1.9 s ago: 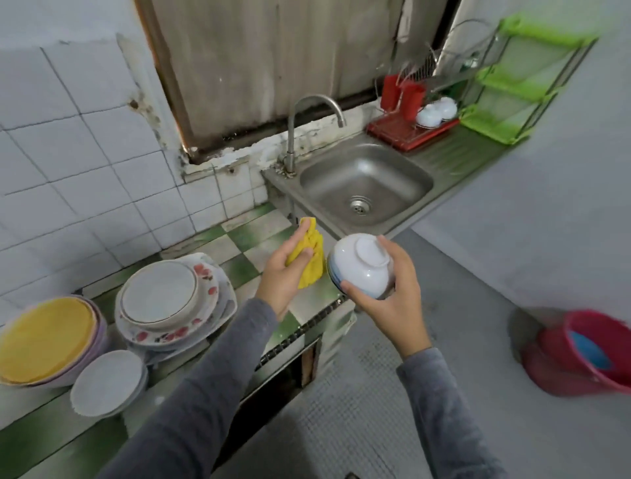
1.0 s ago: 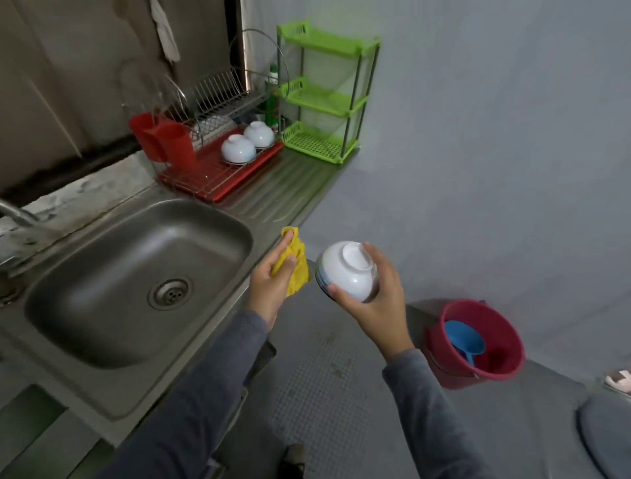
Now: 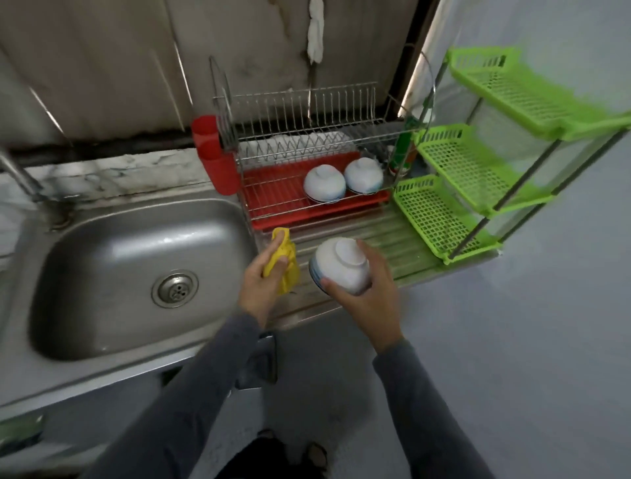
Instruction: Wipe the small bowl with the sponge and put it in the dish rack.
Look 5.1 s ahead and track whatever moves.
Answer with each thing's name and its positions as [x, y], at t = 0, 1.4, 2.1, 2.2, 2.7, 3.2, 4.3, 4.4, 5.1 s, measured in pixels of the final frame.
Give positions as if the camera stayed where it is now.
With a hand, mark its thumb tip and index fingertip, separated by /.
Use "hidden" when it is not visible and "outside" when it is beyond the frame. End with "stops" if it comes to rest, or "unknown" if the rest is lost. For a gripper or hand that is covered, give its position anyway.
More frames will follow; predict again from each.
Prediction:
yellow sponge cloth: [284, 260] [218, 233] [158, 291] [127, 314] outside outside outside outside outside
small white bowl with blue rim: [339, 267] [273, 188] [278, 189] [278, 189] hidden hidden hidden hidden hidden
left hand: [286, 256]/[282, 232] [216, 228]/[202, 212] [157, 286]/[130, 274] [125, 310]/[95, 300] outside outside outside outside outside
right hand: [323, 283]/[353, 243] [274, 194]/[282, 176] [205, 262]/[199, 256] [178, 282]/[172, 278] outside outside outside outside outside

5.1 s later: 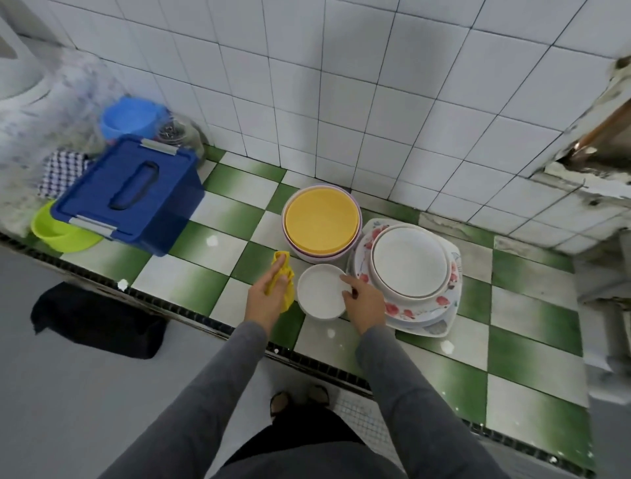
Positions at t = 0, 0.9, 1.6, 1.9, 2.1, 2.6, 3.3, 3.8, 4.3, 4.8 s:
small white bowl with blue rim: [322, 290] [322, 291] [325, 284] [322, 283] [321, 286] [317, 288] [342, 296] [354, 291] [353, 288] [353, 284]
left hand: [287, 273]/[284, 255] [284, 273]/[281, 251] [287, 276]/[285, 256] [291, 278]/[288, 257] [296, 279]/[288, 256] [290, 286]/[284, 256] [298, 284]/[295, 254] [298, 288]/[294, 260] [293, 286]/[288, 259] [291, 281]/[287, 255]
right hand: [347, 293]/[343, 277] [351, 288]/[343, 273] [354, 281]/[345, 266] [352, 282]/[347, 264] [351, 287]/[347, 266] [337, 292]/[336, 274] [352, 305]/[357, 282] [356, 298]/[363, 273] [349, 296]/[357, 270] [342, 299]/[347, 268]

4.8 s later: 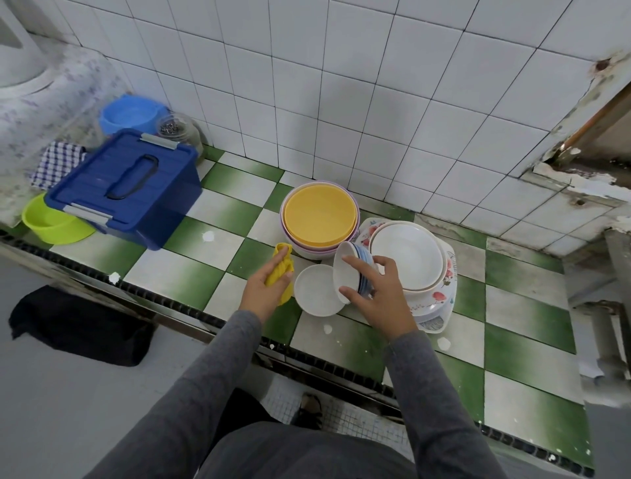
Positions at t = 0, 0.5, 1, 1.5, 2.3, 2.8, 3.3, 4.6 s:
yellow sponge cloth: [283, 272] [284, 269] [290, 253] [355, 236] [355, 256] [364, 242] [368, 240] [371, 233]
small white bowl with blue rim: [352, 273] [350, 267] [343, 263] [357, 257] [358, 245] [356, 237] [367, 237] [365, 230]
left hand: [290, 271]/[285, 245] [291, 268]/[287, 241] [299, 253]/[283, 219] [356, 261]/[353, 225] [359, 276]/[369, 251] [374, 261]/[380, 231] [377, 265]/[390, 240] [369, 254]/[380, 222]
right hand: [341, 288]/[346, 258] [337, 290]/[337, 255] [351, 266]/[360, 239] [367, 252]/[371, 227] [383, 247]/[386, 222] [383, 242]/[387, 219] [393, 242]/[398, 218] [388, 237]/[391, 213]

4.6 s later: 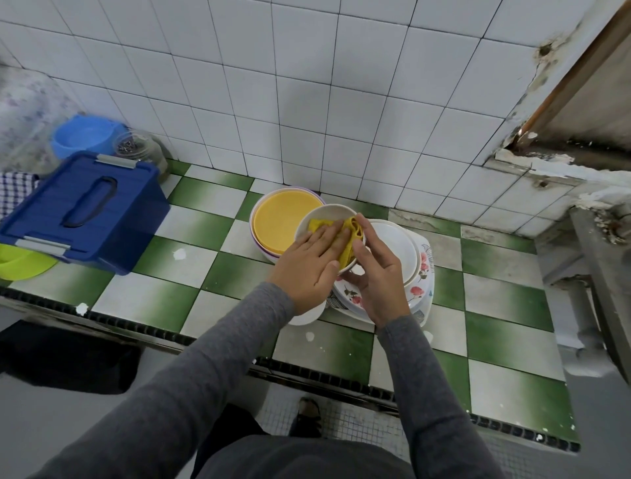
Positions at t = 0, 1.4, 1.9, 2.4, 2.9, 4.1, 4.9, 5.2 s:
yellow sponge cloth: [337, 238] [323, 232] [281, 200] [242, 160] [285, 116] [247, 88] [246, 66] [271, 68]
small white bowl with blue rim: [330, 236] [338, 249] [317, 235] [299, 195] [283, 164] [266, 128] [291, 70] [267, 115]
left hand: [336, 260]/[346, 225] [341, 239]/[341, 204] [287, 203]/[277, 179] [252, 165]/[243, 146] [270, 124]/[281, 105] [234, 87]/[253, 65] [257, 92]/[276, 50] [256, 68]/[285, 48]
right hand: [354, 240]/[355, 216] [364, 223]/[350, 217] [351, 221]/[343, 209] [326, 191]/[317, 168] [301, 148]/[304, 117] [311, 112]/[296, 87] [313, 73]/[327, 58] [288, 88]/[295, 53]

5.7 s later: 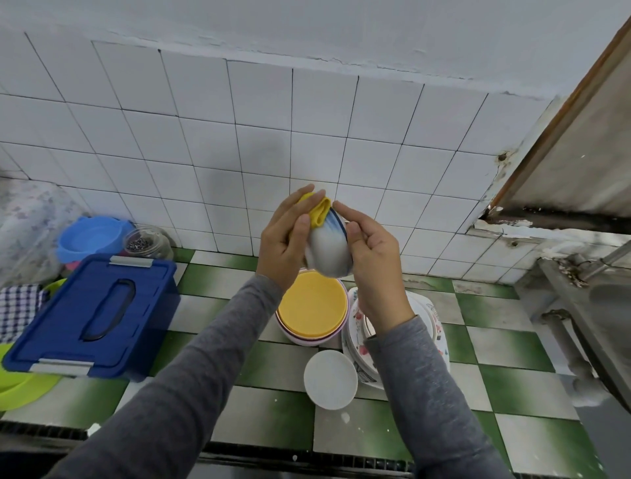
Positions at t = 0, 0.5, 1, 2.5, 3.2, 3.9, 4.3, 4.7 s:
yellow sponge cloth: [317, 209] [302, 193] [335, 209] [317, 229] [427, 302] outside outside outside
small white bowl with blue rim: [329, 244] [336, 220] [337, 245] [327, 263] [471, 347] outside outside outside
left hand: [305, 215]/[320, 194] [288, 204]/[299, 182] [322, 212]/[339, 192] [310, 230]/[321, 212] [433, 292]/[452, 269] outside outside outside
right hand: [351, 221]/[336, 203] [370, 225]/[370, 204] [359, 215]/[351, 195] [307, 297]/[357, 225] [433, 358]/[491, 321] outside outside outside

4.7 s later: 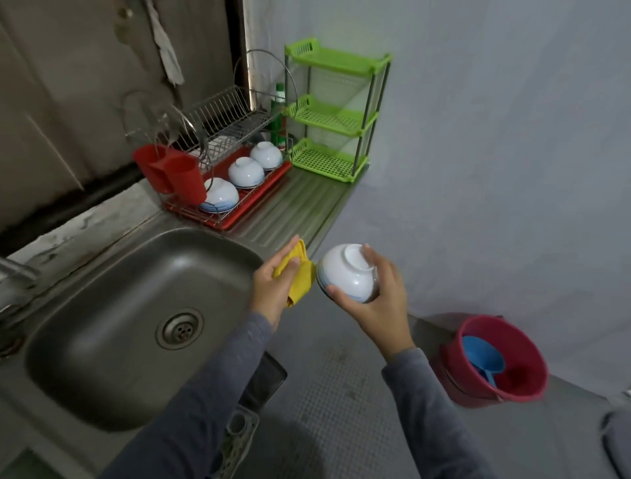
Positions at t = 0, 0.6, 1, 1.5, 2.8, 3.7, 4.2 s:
yellow sponge cloth: [297, 273] [295, 216] [255, 238] [204, 235] [241, 289] outside hidden
small white bowl with blue rim: [347, 274] [331, 194] [292, 188] [228, 173] [238, 173] hidden hidden
left hand: [305, 256]/[302, 237] [290, 205]/[287, 191] [246, 227]/[231, 223] [192, 227]/[174, 222] [230, 287]/[211, 281] outside unknown
right hand: [328, 289]/[359, 250] [319, 210]/[326, 184] [286, 207]/[283, 182] [222, 190]/[227, 167] [236, 255]/[223, 258] outside outside

